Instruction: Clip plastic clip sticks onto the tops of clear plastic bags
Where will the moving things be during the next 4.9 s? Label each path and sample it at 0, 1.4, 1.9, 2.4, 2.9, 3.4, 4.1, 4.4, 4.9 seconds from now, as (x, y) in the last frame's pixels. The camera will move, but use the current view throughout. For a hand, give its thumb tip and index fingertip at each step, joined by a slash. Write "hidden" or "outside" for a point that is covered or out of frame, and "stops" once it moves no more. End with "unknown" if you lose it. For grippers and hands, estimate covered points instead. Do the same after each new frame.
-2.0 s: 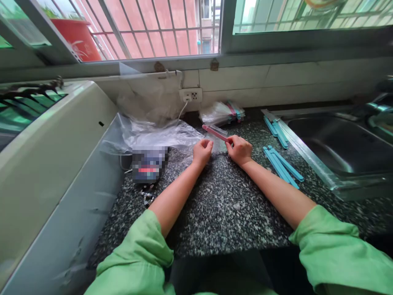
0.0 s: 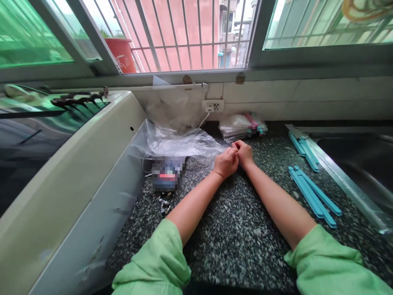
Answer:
clear plastic bag: (175, 103) (179, 100) (249, 140) (240, 192) (245, 210) (244, 217) (246, 214) (245, 204) (247, 196)
left hand: (236, 157)/(238, 154) (161, 133)/(163, 129) (199, 147)/(193, 137) (204, 194)/(209, 187) (200, 219)/(211, 216) (220, 200)/(220, 192) (217, 194)/(219, 185) (207, 178)/(202, 169) (213, 189)/(210, 190)
right hand: (233, 144)/(232, 147) (190, 107)/(192, 109) (279, 167)/(275, 168) (273, 187)/(265, 187) (268, 184)/(268, 189) (267, 190)/(269, 195) (261, 170)/(264, 173) (270, 165)/(270, 166) (284, 162)/(282, 163)

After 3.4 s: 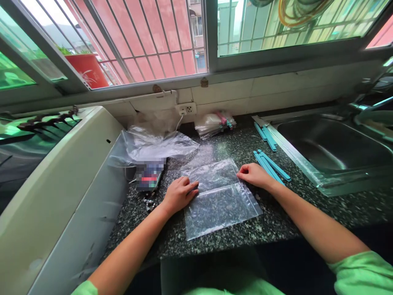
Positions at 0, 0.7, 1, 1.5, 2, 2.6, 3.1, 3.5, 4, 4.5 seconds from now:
clear plastic bag: (219, 198) (220, 196) (216, 187) (216, 179) (209, 170) (214, 182) (212, 188) (216, 199) (210, 196) (213, 217)
left hand: (198, 189)/(198, 183) (195, 184)/(196, 177) (184, 172)/(180, 166) (191, 181)/(189, 183) (185, 176)/(180, 177) (177, 180)/(181, 181) (188, 174)/(188, 170) (214, 179)/(214, 183) (207, 177)/(205, 182) (215, 175)/(206, 182)
right hand: (237, 173)/(239, 177) (229, 157)/(233, 159) (231, 151)/(234, 152) (239, 147)/(241, 148) (232, 166)/(233, 166) (234, 164)/(234, 162) (234, 166)/(235, 167) (231, 167)/(231, 167) (227, 172)/(225, 169) (224, 179)/(226, 181)

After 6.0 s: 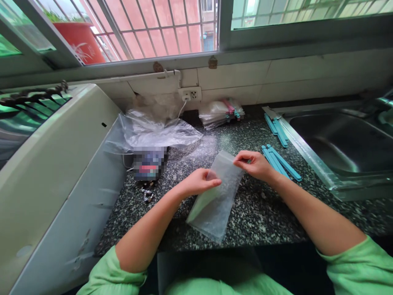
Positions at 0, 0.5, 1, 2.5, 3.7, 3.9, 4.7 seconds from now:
clear plastic bag: (216, 197) (218, 169) (227, 154) (224, 202) (217, 182) (216, 186) (209, 185)
left hand: (221, 182)/(213, 185) (202, 176)/(199, 178) (198, 166)/(202, 168) (220, 168)/(214, 171) (210, 163)/(207, 165) (211, 163)/(207, 168) (208, 161)/(208, 163)
right hand: (234, 162)/(235, 166) (244, 152)/(246, 157) (253, 148)/(251, 148) (236, 156)/(231, 157) (244, 152)/(244, 154) (270, 129)/(269, 130) (260, 120)/(266, 118)

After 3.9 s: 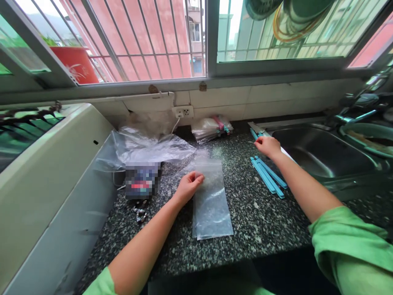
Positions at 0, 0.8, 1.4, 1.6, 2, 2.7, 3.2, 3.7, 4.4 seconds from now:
clear plastic bag: (211, 199) (205, 198) (197, 197) (196, 199) (192, 219) (184, 218) (184, 214) (185, 215) (187, 216)
blue plastic clip stick: (254, 134) (248, 137) (216, 149) (204, 166) (189, 189) (179, 186) stops
left hand: (205, 177)/(202, 181) (203, 174)/(202, 176) (194, 174)/(196, 167) (193, 175)/(196, 170) (192, 189)/(192, 188) (186, 179)/(184, 187) (177, 172)/(184, 182) stops
right hand: (256, 142)/(255, 143) (247, 134)/(252, 132) (220, 148)/(222, 150) (212, 164)/(214, 164) (203, 185)/(204, 181) (208, 188)/(209, 178) (213, 183)/(212, 179) (212, 184)/(211, 181) (212, 184)/(208, 181)

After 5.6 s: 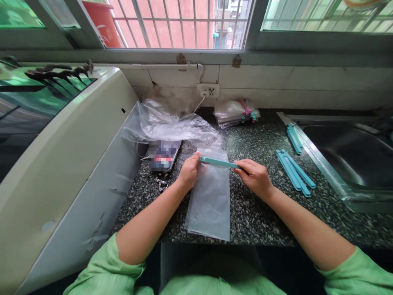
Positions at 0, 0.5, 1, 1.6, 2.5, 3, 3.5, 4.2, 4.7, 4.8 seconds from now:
clear plastic bag: (209, 196) (209, 189) (207, 186) (206, 184) (207, 187) (206, 184) (208, 182) (213, 194) (213, 191) (213, 189)
blue plastic clip stick: (219, 163) (228, 159) (238, 158) (246, 156) (245, 156) (244, 157) (247, 160) (244, 159) (240, 162) (239, 161)
left hand: (202, 149)/(204, 161) (199, 147)/(202, 156) (195, 146)/(199, 154) (194, 145)/(198, 152) (194, 144)/(197, 152) (195, 145)/(199, 154) (204, 152)/(203, 157) (214, 161)/(214, 166) (211, 159)/(206, 164) (209, 158)/(205, 163)
right hand: (235, 168)/(231, 165) (240, 162)/(237, 159) (245, 161)/(241, 158) (250, 159)/(246, 154) (250, 158)/(248, 153) (243, 161)/(243, 156) (244, 160)/(243, 159) (241, 160)/(241, 160) (237, 165)/(237, 161) (238, 165)/(238, 159)

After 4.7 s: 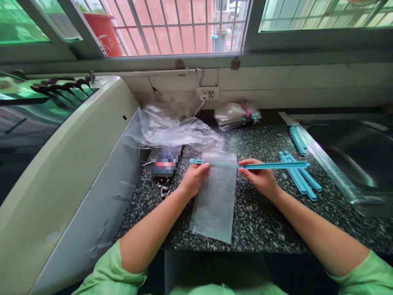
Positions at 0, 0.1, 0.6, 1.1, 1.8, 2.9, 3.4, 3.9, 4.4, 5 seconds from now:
clear plastic bag: (215, 197) (215, 195) (215, 195) (215, 197) (218, 200) (219, 202) (220, 202) (218, 199) (215, 207) (216, 206)
blue plastic clip stick: (242, 166) (241, 166) (242, 165) (241, 166) (224, 165) (217, 167) (216, 166) (218, 162) (221, 171) (221, 172)
left hand: (212, 164)/(207, 169) (211, 163)/(207, 168) (210, 164)/(207, 168) (210, 164)/(206, 170) (211, 167)/(209, 173) (215, 169)/(211, 178) (216, 170)/(212, 176) (207, 161)/(204, 170) (217, 168)/(213, 169) (217, 168)/(214, 172)
right hand: (239, 169)/(239, 165) (239, 169)/(240, 164) (242, 168)/(241, 165) (243, 169)/(244, 165) (244, 169)/(240, 164) (241, 171)/(236, 167) (240, 171)/(232, 166) (241, 169)/(232, 165) (234, 175)/(235, 174) (234, 177)/(237, 177)

